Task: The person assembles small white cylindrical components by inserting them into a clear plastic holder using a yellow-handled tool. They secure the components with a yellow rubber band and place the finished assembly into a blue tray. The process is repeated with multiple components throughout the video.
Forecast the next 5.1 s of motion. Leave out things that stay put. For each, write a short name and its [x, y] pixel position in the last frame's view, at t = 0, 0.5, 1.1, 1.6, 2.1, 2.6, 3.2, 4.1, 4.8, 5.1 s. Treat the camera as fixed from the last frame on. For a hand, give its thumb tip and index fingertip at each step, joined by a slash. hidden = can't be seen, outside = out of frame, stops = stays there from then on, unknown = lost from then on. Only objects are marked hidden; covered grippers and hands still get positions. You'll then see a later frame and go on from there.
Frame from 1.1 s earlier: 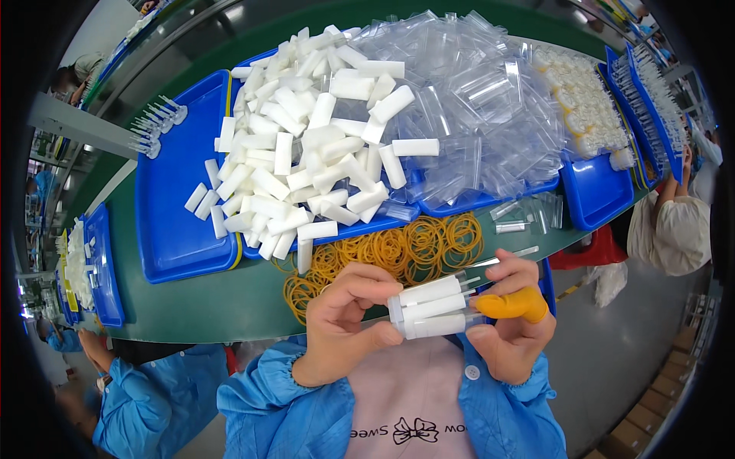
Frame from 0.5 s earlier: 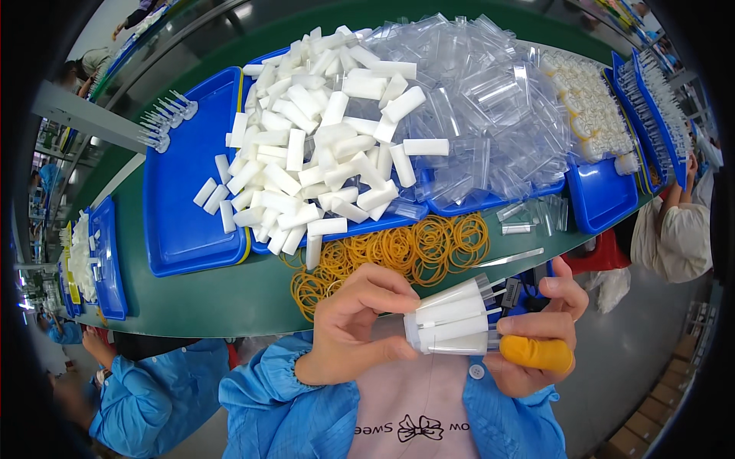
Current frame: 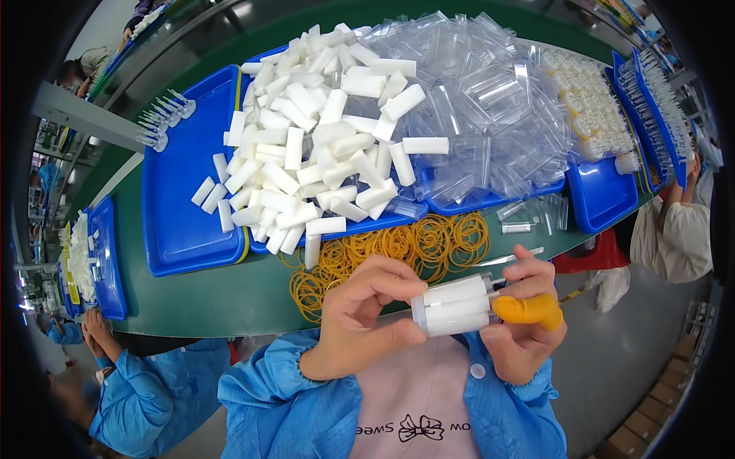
clear plastic holder with white components: [455, 306] [420, 280] [437, 292] [443, 299] [448, 306] [442, 313] [429, 321] [342, 297] [398, 317] [399, 313]
clear plastic sleeve: hidden [528, 218] [523, 273] [498, 285] [491, 288] [457, 295] [434, 306] hidden hidden hidden
yellow rubber band: hidden hidden hidden hidden hidden hidden hidden [472, 236] [483, 277] [451, 283]
left hand: [423, 342]/[421, 287] [397, 314]/[395, 256] [427, 336]/[413, 273] [430, 350]/[422, 295] [431, 348]/[436, 309] [437, 312]/[460, 283] [419, 302]/[460, 303] [365, 303]/[373, 255] [432, 348]/[438, 276] [431, 348]/[440, 282]
right hand: [470, 329]/[490, 307] [510, 264]/[524, 240] [536, 279]/[553, 244] [514, 289]/[526, 252] [500, 306]/[518, 267] [459, 333]/[478, 267] [414, 353]/[425, 282] [473, 237]/[482, 235] [509, 257]/[502, 231] [451, 283]/[456, 274]

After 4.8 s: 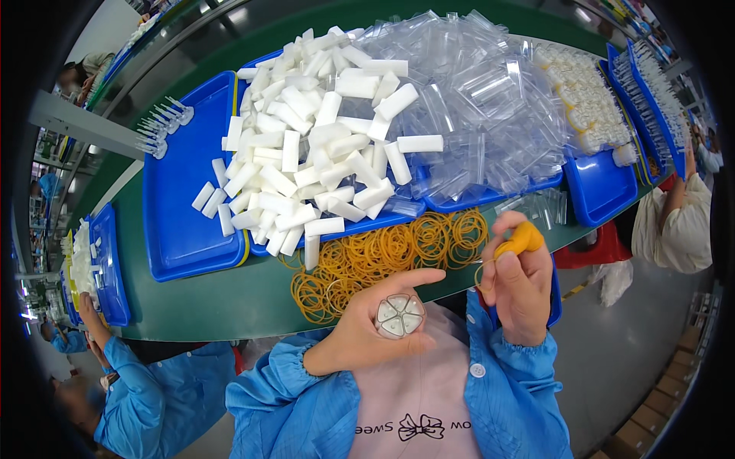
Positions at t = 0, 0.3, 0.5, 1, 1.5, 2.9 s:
clear plastic holder with white components: [399, 316] [399, 311] [411, 319] [410, 325] [361, 300] [321, 276]
yellow rubber band: [482, 273] [450, 280] [442, 308] [422, 330] [421, 308] [324, 277]
metal tweezers: [511, 253] [511, 253] [511, 253] [511, 253] [511, 253] [498, 262]
left hand: [433, 346]/[437, 274] [432, 345]/[440, 279] [436, 357]/[451, 316] [421, 361]/[437, 324] [396, 334]/[395, 299] [321, 292]/[332, 230]
right hand: [507, 252]/[499, 226] [450, 280]/[455, 271] [436, 287]/[438, 275] [407, 363]/[411, 352] [445, 324]/[454, 305] [515, 271]/[520, 258]

